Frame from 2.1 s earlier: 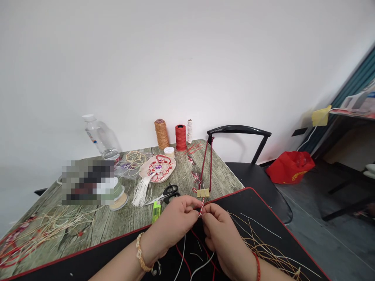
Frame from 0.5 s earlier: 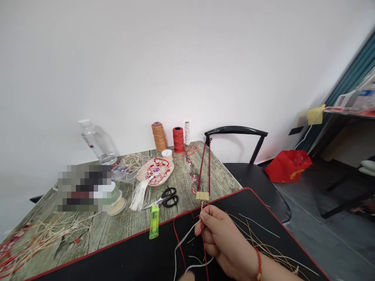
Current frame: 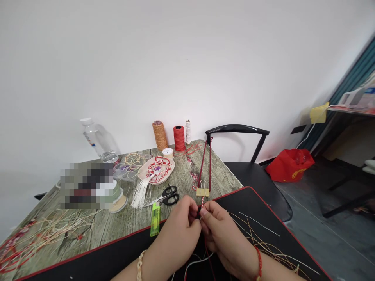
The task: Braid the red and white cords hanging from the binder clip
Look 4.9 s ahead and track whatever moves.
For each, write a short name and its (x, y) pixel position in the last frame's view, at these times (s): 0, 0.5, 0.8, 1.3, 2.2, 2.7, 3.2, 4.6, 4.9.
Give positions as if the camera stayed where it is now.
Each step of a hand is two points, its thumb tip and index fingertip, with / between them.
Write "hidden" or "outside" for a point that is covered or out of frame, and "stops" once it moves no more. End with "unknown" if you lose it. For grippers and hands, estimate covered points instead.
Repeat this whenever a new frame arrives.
left hand: (195, 218)/(199, 214) (193, 213)/(198, 216) (194, 214)/(198, 219) (201, 213)/(199, 218) (198, 211)/(194, 215) (198, 211)/(195, 214) (196, 213)/(195, 216) (198, 210)/(194, 214) (200, 210)/(196, 216)
right hand: (198, 207)/(203, 218) (201, 217)/(202, 216) (203, 221)/(202, 215) (200, 216)/(201, 214) (197, 225)/(198, 233) (199, 216)/(199, 227) (200, 216)/(202, 226) unknown

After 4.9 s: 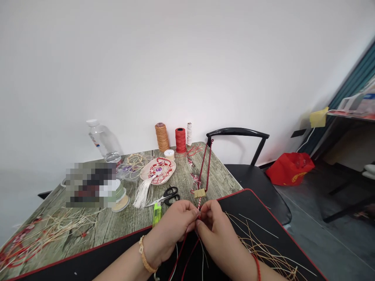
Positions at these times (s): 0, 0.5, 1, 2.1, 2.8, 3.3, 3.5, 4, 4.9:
left hand: (201, 210)/(197, 217) (199, 214)/(200, 216) (195, 221)/(202, 216) (192, 222)/(199, 225) (213, 259)/(212, 278) (198, 241)/(201, 242) (198, 222)/(195, 213) (193, 218)/(197, 220) (198, 212)/(195, 220)
right hand: (198, 219)/(201, 215) (203, 216)/(204, 211) (197, 216)/(199, 222) (194, 211)/(200, 220) (196, 211)/(201, 220) (197, 208)/(202, 219) (195, 209)/(200, 219) (199, 219)/(196, 217) (206, 219)/(200, 220)

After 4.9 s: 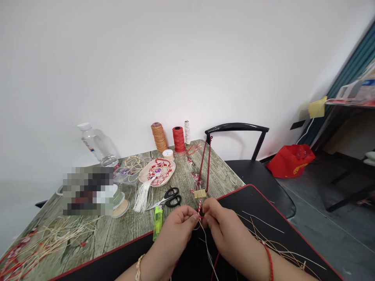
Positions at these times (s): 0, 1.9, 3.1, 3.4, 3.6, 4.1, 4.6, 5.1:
red and white braided cords: (199, 215) (191, 214) (197, 218) (197, 217) (198, 214) (200, 216) stops
left hand: (201, 213)/(198, 221) (193, 211)/(189, 221) (198, 217)/(200, 219) (197, 222)/(200, 219) (197, 222)/(200, 221) (194, 223)/(201, 225) (190, 219)/(192, 227) (216, 272)/outside
right hand: (209, 220)/(203, 222) (195, 252)/(194, 250) (199, 217)/(200, 225) (197, 217)/(198, 225) (195, 215)/(199, 225) (197, 212)/(204, 223) stops

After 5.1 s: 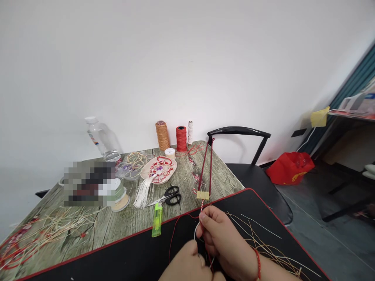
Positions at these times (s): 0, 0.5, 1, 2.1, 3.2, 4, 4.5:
red and white braided cords: (200, 216) (201, 212) (199, 213) (198, 216) (196, 217) (191, 217) (193, 215)
left hand: (213, 271)/outside (203, 252)/(208, 248) (200, 223)/(200, 212) (192, 222)/(198, 226) (198, 213)/(194, 221) (193, 214)/(190, 221) (194, 213)/(190, 221)
right hand: (198, 211)/(203, 221) (197, 212)/(203, 221) (194, 216)/(200, 223) (199, 222)/(197, 221) (201, 226)/(197, 238) outside unknown

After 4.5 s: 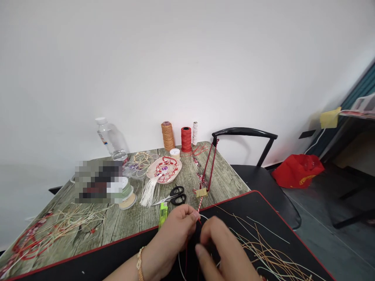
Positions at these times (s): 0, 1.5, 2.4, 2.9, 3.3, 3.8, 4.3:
left hand: (200, 213)/(196, 221) (200, 222)/(206, 224) (200, 226)/(202, 232) (208, 245)/(210, 256) unknown

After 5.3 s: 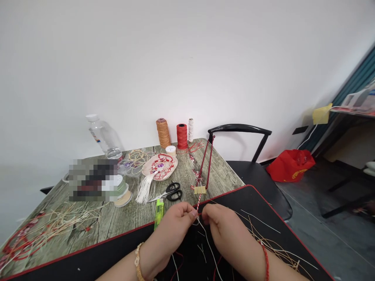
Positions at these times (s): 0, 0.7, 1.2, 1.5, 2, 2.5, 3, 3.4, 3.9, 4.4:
left hand: (200, 209)/(195, 220) (200, 211)/(195, 218) (195, 210)/(191, 218) (194, 211)/(190, 218) (199, 208)/(195, 218) (200, 215)/(201, 216) (197, 221)/(202, 216) (196, 221)/(201, 215) (199, 221)/(201, 214) (195, 223)/(200, 229)
right hand: (210, 218)/(204, 228) (202, 219)/(204, 226) (197, 245)/(196, 250) unknown

